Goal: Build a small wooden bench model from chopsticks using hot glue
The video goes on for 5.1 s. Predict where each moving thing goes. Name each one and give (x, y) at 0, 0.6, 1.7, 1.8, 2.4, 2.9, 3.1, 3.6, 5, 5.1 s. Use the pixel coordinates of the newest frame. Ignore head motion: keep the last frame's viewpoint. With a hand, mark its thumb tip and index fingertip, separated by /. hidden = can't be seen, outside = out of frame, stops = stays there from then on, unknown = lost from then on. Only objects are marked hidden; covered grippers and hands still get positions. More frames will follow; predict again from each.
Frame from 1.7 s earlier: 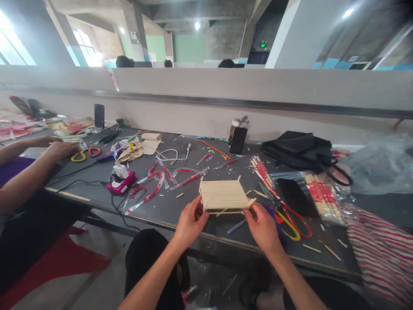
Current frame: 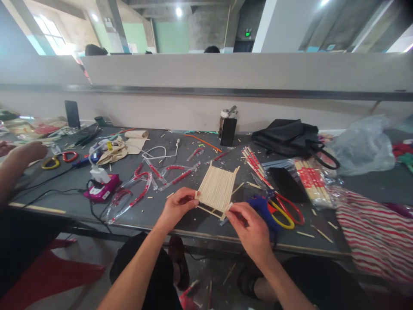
wooden chopstick bench model: (217, 189) (209, 184) (210, 185) (210, 185) (223, 188) (226, 188) (217, 186) (204, 184) stops
wooden chopstick: (237, 189) (237, 189) (230, 192) (233, 187) (268, 181) (288, 199) (277, 192) (255, 191) (220, 203) (217, 203)
left hand: (199, 203)/(199, 197) (196, 205)/(194, 197) (198, 206)/(198, 191) (198, 205)/(198, 191) (223, 219)/(221, 200) (220, 209)/(219, 193) (206, 198)/(207, 189) (190, 188)/(194, 182) (192, 200)/(193, 191) (192, 201)/(192, 191)
right hand: (228, 212)/(226, 211) (226, 201)/(224, 201) (237, 187)/(235, 192) (241, 181)/(238, 186) (271, 190)/(269, 186) (282, 193)/(276, 186) (279, 196)/(272, 190) (266, 201)/(259, 196) (246, 206)/(237, 204) (241, 209)/(232, 208)

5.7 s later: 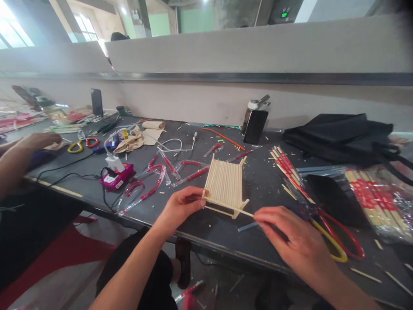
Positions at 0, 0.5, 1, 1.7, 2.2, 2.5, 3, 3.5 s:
wooden chopstick: (232, 208) (233, 208) (234, 206) (242, 209) (243, 208) (243, 208) (287, 228) (294, 226)
scissors with red and yellow handles: (321, 224) (321, 224) (321, 224) (321, 224) (321, 224) (321, 224) (321, 224) (330, 228)
left hand: (208, 203)/(208, 194) (208, 202)/(208, 194) (207, 203)/(206, 188) (235, 209)/(239, 209) (238, 206)/(240, 210) (238, 207)/(241, 211) (249, 225)/(261, 229) (287, 239)/(280, 242)
right hand: (261, 221)/(254, 221) (262, 221)/(254, 221) (260, 215)/(254, 214) (259, 215)/(253, 213) (260, 215)/(253, 214) (261, 215)/(253, 214) (340, 211)/(334, 200) (315, 226)/(316, 213)

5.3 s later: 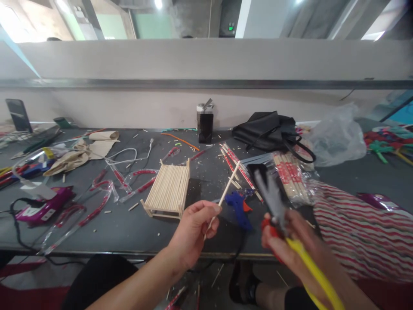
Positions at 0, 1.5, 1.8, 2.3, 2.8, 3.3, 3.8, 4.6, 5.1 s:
wooden chopstick: (223, 198) (240, 213) (231, 206) (229, 204) (221, 203) (223, 206) (224, 206) (232, 214) (236, 221)
scissors with red and yellow handles: hidden (258, 258) (249, 247) (243, 235) (236, 225) (237, 232) (238, 237) (246, 245) (249, 252)
left hand: (221, 209)/(216, 212) (234, 222)/(229, 228) (227, 213)/(225, 221) (225, 213)/(229, 224) (217, 211)/(217, 224) (215, 215)/(218, 226) (210, 219)/(215, 224) (216, 227)/(218, 231) (220, 238)/(224, 238)

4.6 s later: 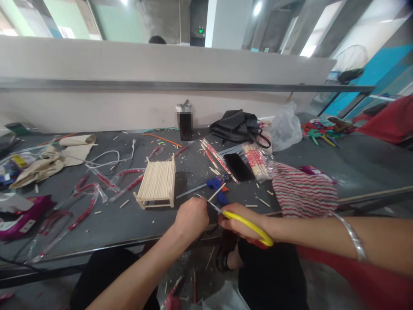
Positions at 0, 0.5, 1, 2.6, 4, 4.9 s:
wooden chopstick: (214, 195) (217, 200) (218, 201) hidden (211, 192) (209, 182)
scissors with red and yellow handles: (225, 214) (227, 218) (231, 223) (256, 182) (238, 203) (237, 201)
left hand: (202, 208)/(204, 211) (206, 215)/(209, 216) (207, 209)/(212, 217) (221, 160)/(217, 156) (214, 184)/(222, 186) (218, 184)/(222, 190)
right hand: (224, 225)/(223, 227) (223, 229)/(224, 231) (226, 234)/(225, 232) (247, 178)/(237, 174) (220, 210)/(221, 187) (217, 209)/(218, 189)

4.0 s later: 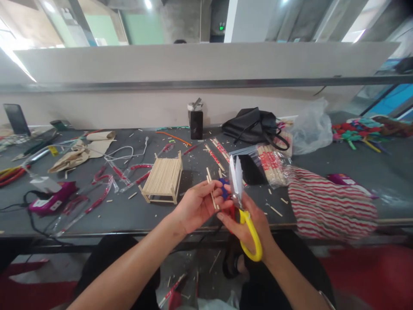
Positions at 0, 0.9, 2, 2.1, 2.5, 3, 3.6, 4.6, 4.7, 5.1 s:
wooden chopstick: (212, 191) (211, 181) (243, 223) (245, 223) (243, 224) (226, 209) (210, 191) (219, 210) (219, 210) (220, 206)
short cut chopstick piece: (210, 182) (212, 175) (250, 216) (252, 217) (250, 218) (230, 210) (215, 193) (223, 208) stops
scissors with red and yellow handles: (241, 207) (240, 204) (273, 242) (277, 245) (278, 251) (290, 221) (244, 213) (247, 224) stops
left hand: (216, 184)/(223, 187) (220, 184)/(223, 190) (251, 230)/(247, 242) (252, 232)/(250, 244) (248, 229)/(246, 243) (235, 217)/(242, 218) (214, 190)/(222, 203) (224, 210)/(226, 224) stops
right hand: (221, 211)/(225, 188) (218, 210)/(222, 190) (259, 244)/(244, 238) (263, 246)/(251, 244) (267, 249)/(265, 258) (270, 219)/(265, 208) (240, 209)/(227, 192) (249, 221)/(231, 204) (249, 222)/(231, 204) (253, 227)/(233, 208)

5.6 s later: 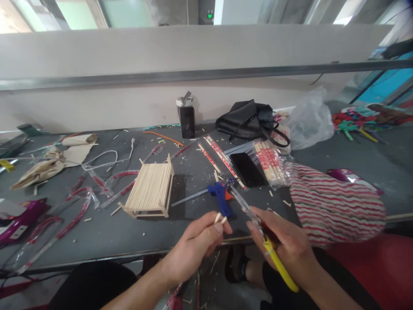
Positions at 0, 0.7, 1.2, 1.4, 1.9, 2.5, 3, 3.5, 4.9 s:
wooden chopstick: (217, 219) (219, 231) (221, 244) (221, 246) (221, 249) (229, 244) (217, 262) (175, 280) (109, 217)
short cut chopstick piece: (223, 221) (224, 232) (225, 243) (226, 244) (226, 248) (234, 248) (226, 266) (188, 279) (134, 214)
scissors with red and yellow handles: (261, 234) (254, 250) (257, 257) (257, 257) (258, 261) (256, 232) (253, 210) (246, 207) (204, 220)
left hand: (223, 222)/(230, 236) (226, 236)/(231, 258) (229, 254)/(236, 263) (230, 255)/(232, 269) (229, 257)/(226, 273) (234, 249)/(241, 260) (227, 274)/(236, 273) (186, 290)/(191, 289) (120, 219)/(129, 207)
right hand: (254, 225)/(244, 209) (249, 240)/(232, 226) (254, 246)/(234, 228) (255, 252)/(233, 231) (258, 253)/(234, 235) (257, 227)/(243, 212) (254, 215)/(250, 196) (247, 213)/(246, 201) (150, 215)/(143, 214)

